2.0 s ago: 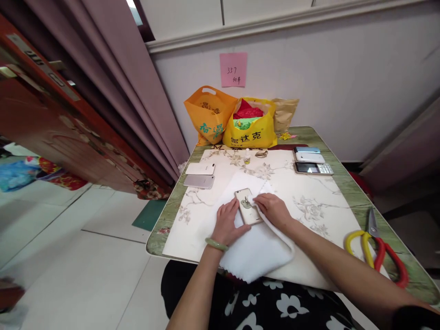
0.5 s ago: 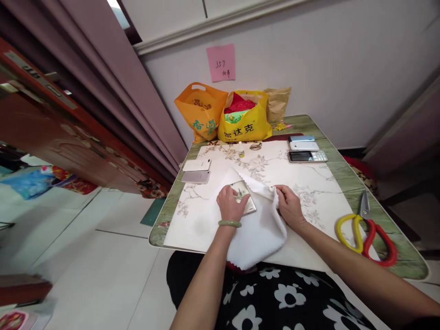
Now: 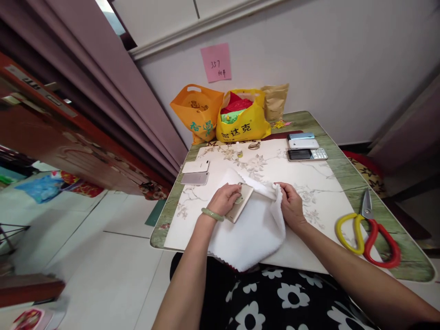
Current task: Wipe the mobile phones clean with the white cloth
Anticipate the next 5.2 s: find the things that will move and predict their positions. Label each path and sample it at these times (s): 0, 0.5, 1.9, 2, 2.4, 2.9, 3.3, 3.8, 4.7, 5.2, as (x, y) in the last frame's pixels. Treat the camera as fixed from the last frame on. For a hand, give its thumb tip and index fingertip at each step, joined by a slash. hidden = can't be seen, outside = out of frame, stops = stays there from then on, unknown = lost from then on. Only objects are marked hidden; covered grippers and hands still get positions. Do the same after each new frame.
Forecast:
left hand: (238, 194)/(240, 198) (238, 200)/(238, 203) (233, 199)/(238, 200) (232, 199)/(236, 200) (233, 200)/(236, 202) (231, 202)/(236, 198) (232, 203)/(236, 195) (232, 203)/(236, 197) (233, 202)/(237, 198) (200, 220)/(192, 216)
right hand: (280, 189)/(276, 186) (259, 196)/(255, 195) (251, 203)/(251, 205) (253, 206)/(252, 208) (258, 180)/(256, 178) (249, 211)/(242, 205) (238, 193)/(232, 188) (247, 210)/(238, 202) (241, 192)/(235, 184) (291, 199)/(287, 190)

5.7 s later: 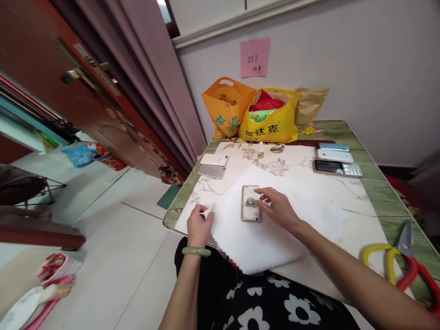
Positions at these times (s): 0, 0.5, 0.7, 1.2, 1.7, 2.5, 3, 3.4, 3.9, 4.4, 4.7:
white cloth: (264, 223) (281, 219) (280, 217) (279, 216) (284, 216) (285, 215) (283, 215) (281, 216) (280, 216) (271, 218) (278, 217)
left hand: (213, 213)/(209, 213) (253, 226)/(257, 214) (252, 226)/(249, 208) (246, 215)/(246, 198) (249, 196)/(248, 183) (260, 196)/(265, 187) (255, 225)/(257, 206) (237, 206)/(238, 196) (230, 199)/(223, 199) (213, 205)/(205, 206) (240, 211)/(239, 208)
right hand: (256, 201)/(254, 194) (253, 201)/(251, 201) (254, 200)/(252, 201) (256, 200)/(252, 201) (264, 203)/(259, 199) (265, 201)/(262, 200) (264, 200)/(261, 199) (265, 195)/(263, 194) (260, 198)/(260, 199) (259, 201)/(260, 203) (261, 202)/(260, 202)

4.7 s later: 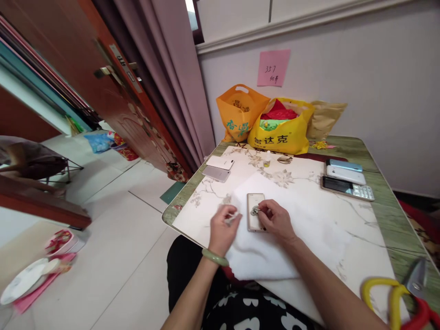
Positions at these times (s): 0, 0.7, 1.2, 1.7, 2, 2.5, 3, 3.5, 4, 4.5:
white cloth: (277, 230) (282, 232) (279, 231) (281, 230) (281, 230) (282, 230) (280, 230) (266, 229) (264, 230) (256, 233)
left hand: (239, 217)/(238, 214) (268, 243)/(264, 223) (248, 218)/(252, 204) (250, 211)/(259, 200) (252, 209)/(259, 195) (253, 213)/(262, 200) (252, 211)/(260, 198) (206, 223)/(207, 219) (215, 206)/(211, 196) (254, 220)/(252, 215)
right hand: (261, 212)/(260, 211) (277, 199)/(271, 200) (261, 209)/(258, 207) (265, 213)/(260, 212) (263, 215)/(260, 216) (265, 215)/(260, 216) (265, 215)/(261, 215) (266, 212)/(262, 211) (312, 217)/(319, 212) (285, 198)/(287, 200)

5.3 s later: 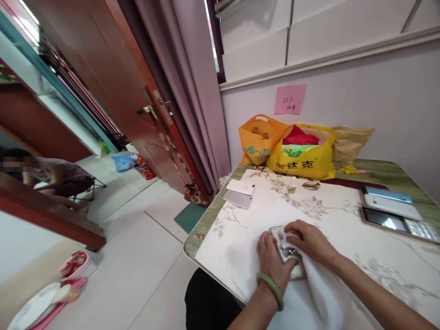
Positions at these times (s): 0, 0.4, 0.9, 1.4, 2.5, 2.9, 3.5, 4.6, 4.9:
gold phone with ring holder: (288, 252) (288, 249) (293, 246) (294, 248) (295, 246) (296, 247) (293, 239) (288, 244) (292, 244)
left hand: (292, 261)/(280, 242) (291, 256)/(281, 241) (297, 256)/(288, 244) (299, 250)/(302, 245) (292, 251)/(300, 241) (294, 252)/(301, 248) (289, 235)/(288, 234) (294, 246)/(292, 248) (293, 245)/(290, 247)
right hand: (288, 236)/(285, 232) (287, 225)/(287, 222) (300, 237)/(301, 239) (309, 253)/(306, 254) (299, 240)/(298, 241) (323, 256)/(321, 258) (348, 244)/(349, 245) (297, 233)/(299, 235) (305, 225)/(306, 227)

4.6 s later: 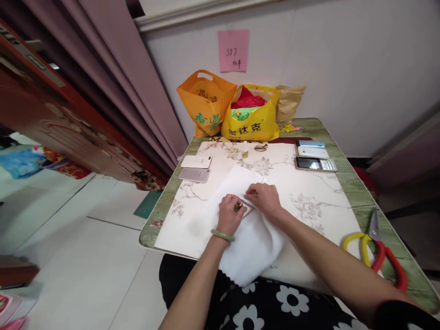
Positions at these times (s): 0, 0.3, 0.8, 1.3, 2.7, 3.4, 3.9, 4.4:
left hand: (245, 207)/(243, 209) (244, 207)/(242, 209) (240, 198)/(238, 203) (239, 197)/(241, 201) (239, 194)/(237, 196) (238, 194)/(238, 195) stops
right hand: (247, 195)/(249, 196) (253, 187)/(255, 188) (262, 187)/(264, 188) (234, 183)/(232, 182) (250, 220)/(242, 211) (254, 210)/(248, 197) (260, 207)/(254, 203) (241, 188)/(236, 186)

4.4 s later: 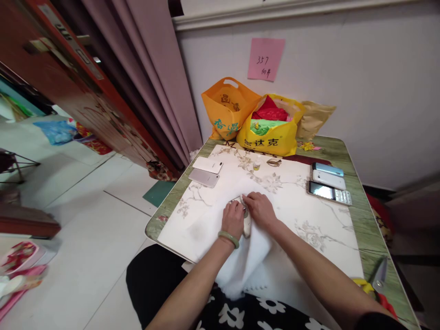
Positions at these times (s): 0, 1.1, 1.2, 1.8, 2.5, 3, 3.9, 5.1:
left hand: (243, 210)/(245, 210) (247, 212)/(253, 216) (247, 212)/(254, 210) (250, 226)/(242, 210) (251, 226)/(241, 210) (249, 226)/(241, 209) (246, 225)/(240, 209) (251, 226)/(243, 210)
right hand: (247, 203)/(243, 199) (283, 214)/(278, 210) (283, 214)/(278, 209) (252, 199)/(248, 197) (257, 202)/(252, 198) (257, 208)/(251, 201) (257, 208)/(251, 200) (263, 212)/(254, 202)

